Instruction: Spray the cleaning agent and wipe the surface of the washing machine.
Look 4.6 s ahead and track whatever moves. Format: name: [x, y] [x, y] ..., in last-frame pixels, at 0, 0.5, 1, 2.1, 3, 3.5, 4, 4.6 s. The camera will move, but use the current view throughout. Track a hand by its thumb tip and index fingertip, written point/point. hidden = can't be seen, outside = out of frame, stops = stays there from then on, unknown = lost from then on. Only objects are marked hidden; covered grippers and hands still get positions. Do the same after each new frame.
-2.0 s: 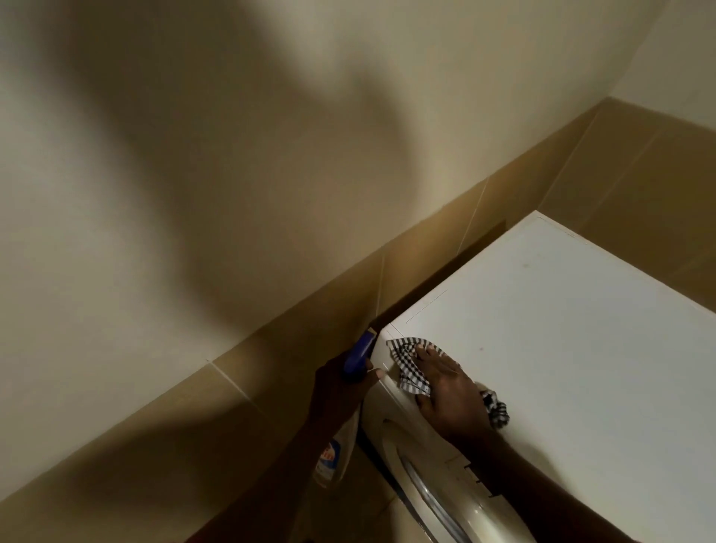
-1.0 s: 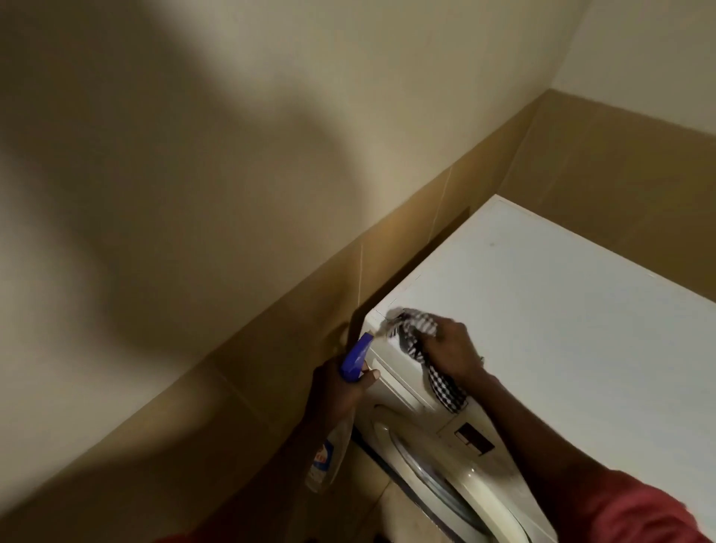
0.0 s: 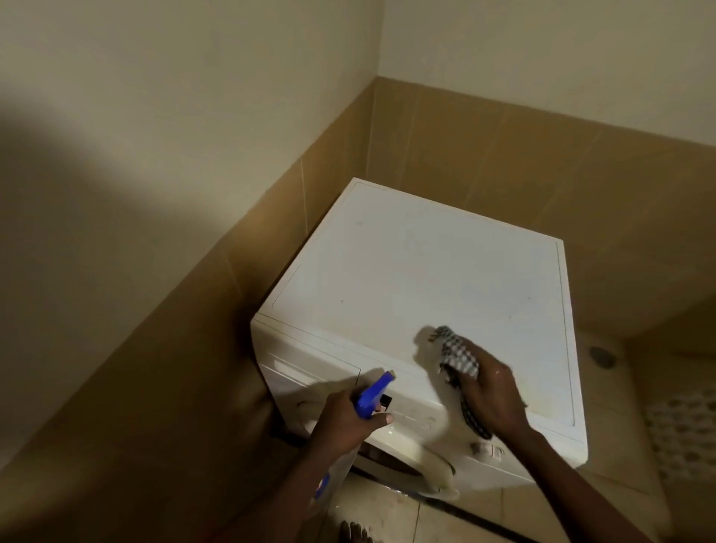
clear spray bottle with blue trigger head: [341, 465] [303, 449] [281, 437] [220, 442] [279, 456] [373, 478] [433, 504] [393, 491]
black and white checkered cloth: [456, 364] [371, 370] [339, 353] [253, 321] [430, 364] [556, 421] [602, 458] [499, 403]
left hand: [393, 418]/[380, 409] [341, 391]/[328, 384] [311, 373]/[299, 367] [248, 378]/[234, 377] [328, 407]/[313, 406] [434, 440]/[417, 428] [509, 471]/[493, 435] [448, 453]/[439, 441]
right hand: [457, 363]/[451, 342] [377, 402]/[366, 362] [346, 384]/[337, 348] [250, 342]/[251, 315] [444, 340]/[445, 328] [580, 397]/[577, 384] [624, 439]/[628, 419] [492, 425]/[506, 402]

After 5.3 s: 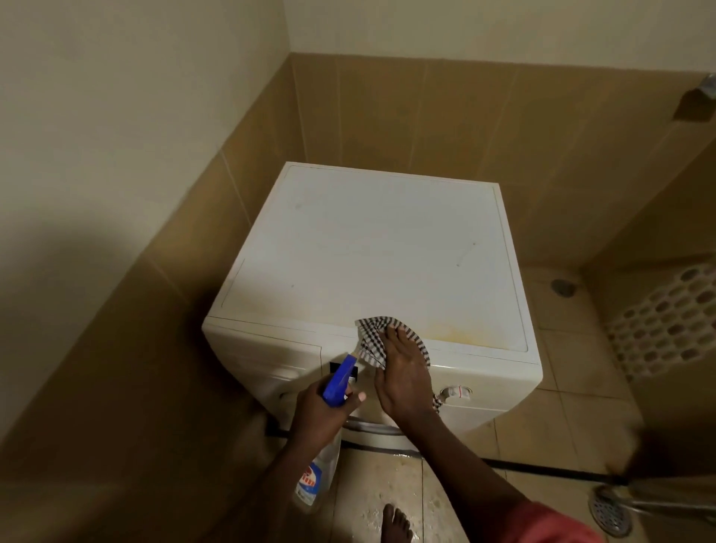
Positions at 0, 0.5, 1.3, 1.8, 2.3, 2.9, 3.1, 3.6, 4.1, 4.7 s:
clear spray bottle with blue trigger head: [327, 456] [302, 444] [280, 447] [326, 436] [388, 437] [457, 442] [443, 443] [349, 447] [265, 484] [227, 454]
black and white checkered cloth: [378, 339] [332, 335] [300, 341] [390, 337] [544, 356] [578, 393] [529, 366] [457, 349] [423, 354] [366, 336]
left hand: [364, 397]/[352, 392] [329, 387]/[315, 387] [303, 387]/[289, 386] [356, 386]/[347, 380] [432, 393]/[419, 387] [516, 407]/[497, 400] [489, 409]/[478, 396] [391, 400]/[379, 396] [297, 418]/[283, 398] [250, 382]/[235, 390]
right hand: [381, 367]/[385, 336] [336, 361]/[340, 327] [316, 370]/[308, 334] [399, 373]/[400, 334] [570, 343]/[560, 331] [594, 385]/[590, 358] [541, 369]/[540, 339] [454, 372]/[462, 341] [442, 323]/[438, 317] [370, 348]/[376, 322]

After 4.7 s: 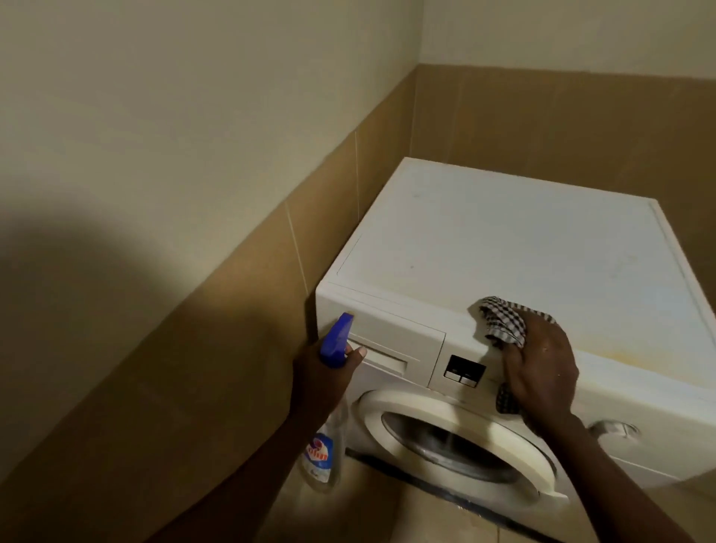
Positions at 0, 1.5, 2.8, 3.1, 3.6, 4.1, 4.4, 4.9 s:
clear spray bottle with blue trigger head: [330, 425] [307, 400] [299, 392] [297, 396] [300, 400] [312, 404] [322, 419] [359, 435]
black and white checkered cloth: [506, 327] [463, 340] [319, 294] [339, 297] [348, 363] [413, 371] [439, 338] [436, 346]
left hand: [361, 353]/[347, 358] [333, 349]/[316, 350] [317, 345]/[305, 336] [312, 347]/[299, 336] [320, 353]/[309, 349] [338, 363]/[323, 346] [354, 378]/[342, 377] [399, 403]/[384, 394]
right hand: [514, 340]/[519, 314] [468, 358]/[479, 331] [330, 307]/[317, 284] [318, 329]/[309, 307] [363, 381]/[346, 362] [430, 386]/[413, 364] [452, 350]/[448, 317] [442, 355]/[442, 333]

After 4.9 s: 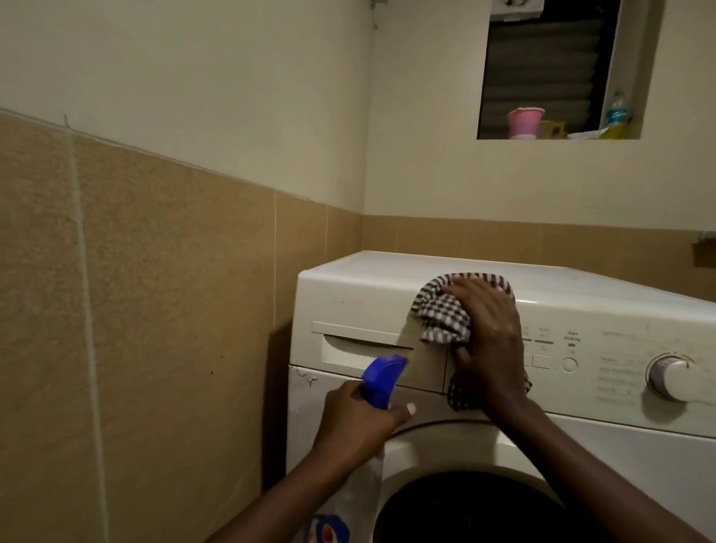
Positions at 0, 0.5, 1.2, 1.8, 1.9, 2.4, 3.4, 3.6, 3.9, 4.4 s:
clear spray bottle with blue trigger head: [358, 487] [290, 461] [279, 465] [291, 475] [294, 478] [324, 469] [449, 435] [459, 437] [427, 459] [417, 506]
black and white checkered cloth: [445, 313] [366, 355] [334, 378] [348, 377] [362, 390] [400, 407] [673, 395] [689, 389] [649, 377] [555, 311]
left hand: [414, 405]/[390, 402] [331, 378]/[315, 374] [318, 381]/[300, 366] [332, 391]/[313, 371] [338, 393]/[320, 379] [367, 389]/[352, 383] [500, 346]/[473, 344] [518, 351]/[491, 350] [481, 374]/[452, 371] [467, 415]/[437, 407]
right hand: [453, 331]/[450, 284] [378, 392]/[370, 330] [355, 401]/[344, 361] [361, 405]/[353, 359] [371, 442]/[364, 377] [406, 426]/[393, 384] [697, 384]/[691, 335] [715, 373]/[707, 324] [664, 363]/[669, 319] [550, 308]/[566, 268]

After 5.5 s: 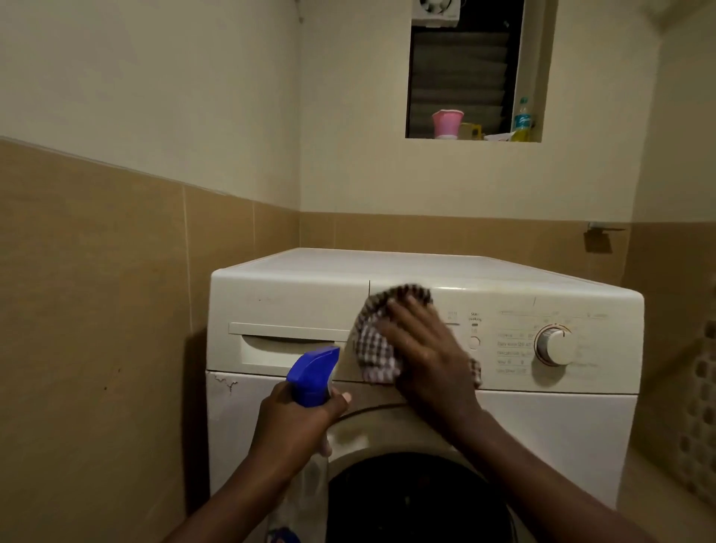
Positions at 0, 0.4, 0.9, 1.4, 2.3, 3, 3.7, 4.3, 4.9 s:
clear spray bottle with blue trigger head: [307, 490] [310, 475] [319, 481] [373, 462] [393, 479] [364, 478] [348, 467] [377, 461] [472, 436]
black and white checkered cloth: [380, 334] [371, 299] [382, 307] [537, 271] [495, 309] [437, 395] [391, 300] [446, 366] [604, 375]
left hand: [349, 393]/[328, 388] [350, 372]/[335, 370] [359, 377]/[345, 377] [413, 367]/[396, 371] [441, 392]/[412, 384] [399, 384]/[382, 380] [383, 359]/[366, 365] [414, 361]/[399, 367] [513, 342]/[495, 348]
right hand: [384, 357]/[379, 318] [382, 310]/[377, 277] [392, 328]/[387, 289] [558, 281]/[558, 237] [505, 339]/[509, 285] [444, 433]/[441, 363] [399, 322]/[399, 275] [451, 392]/[449, 340] [630, 405]/[621, 336]

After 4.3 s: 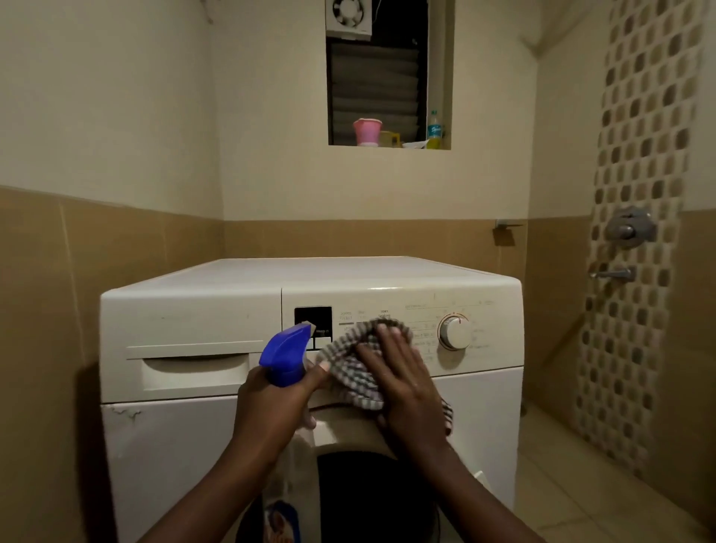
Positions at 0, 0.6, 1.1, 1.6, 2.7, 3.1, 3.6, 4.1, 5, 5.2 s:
clear spray bottle with blue trigger head: [291, 468] [381, 426] [394, 450] [373, 474] [352, 474] [360, 472] [413, 438] [486, 411] [401, 472] [393, 471]
black and white checkered cloth: [360, 364] [488, 354] [538, 302] [409, 295] [401, 298] [414, 378] [538, 369] [598, 357] [497, 340] [509, 338]
left hand: [325, 363]/[312, 371] [413, 335]/[399, 341] [433, 366]/[406, 360] [410, 382]/[377, 377] [380, 376]/[358, 381] [386, 374]/[370, 382] [440, 348]/[417, 346] [529, 325]/[496, 324] [428, 382]/[412, 390] [421, 382]/[401, 387]
right hand: [367, 388]/[361, 339] [508, 377]/[497, 319] [547, 307]/[561, 267] [414, 300]/[418, 264] [406, 330]/[426, 279] [423, 415]/[431, 358] [554, 386]/[557, 341] [619, 373]/[619, 328] [492, 377]/[514, 334] [494, 367]/[521, 332]

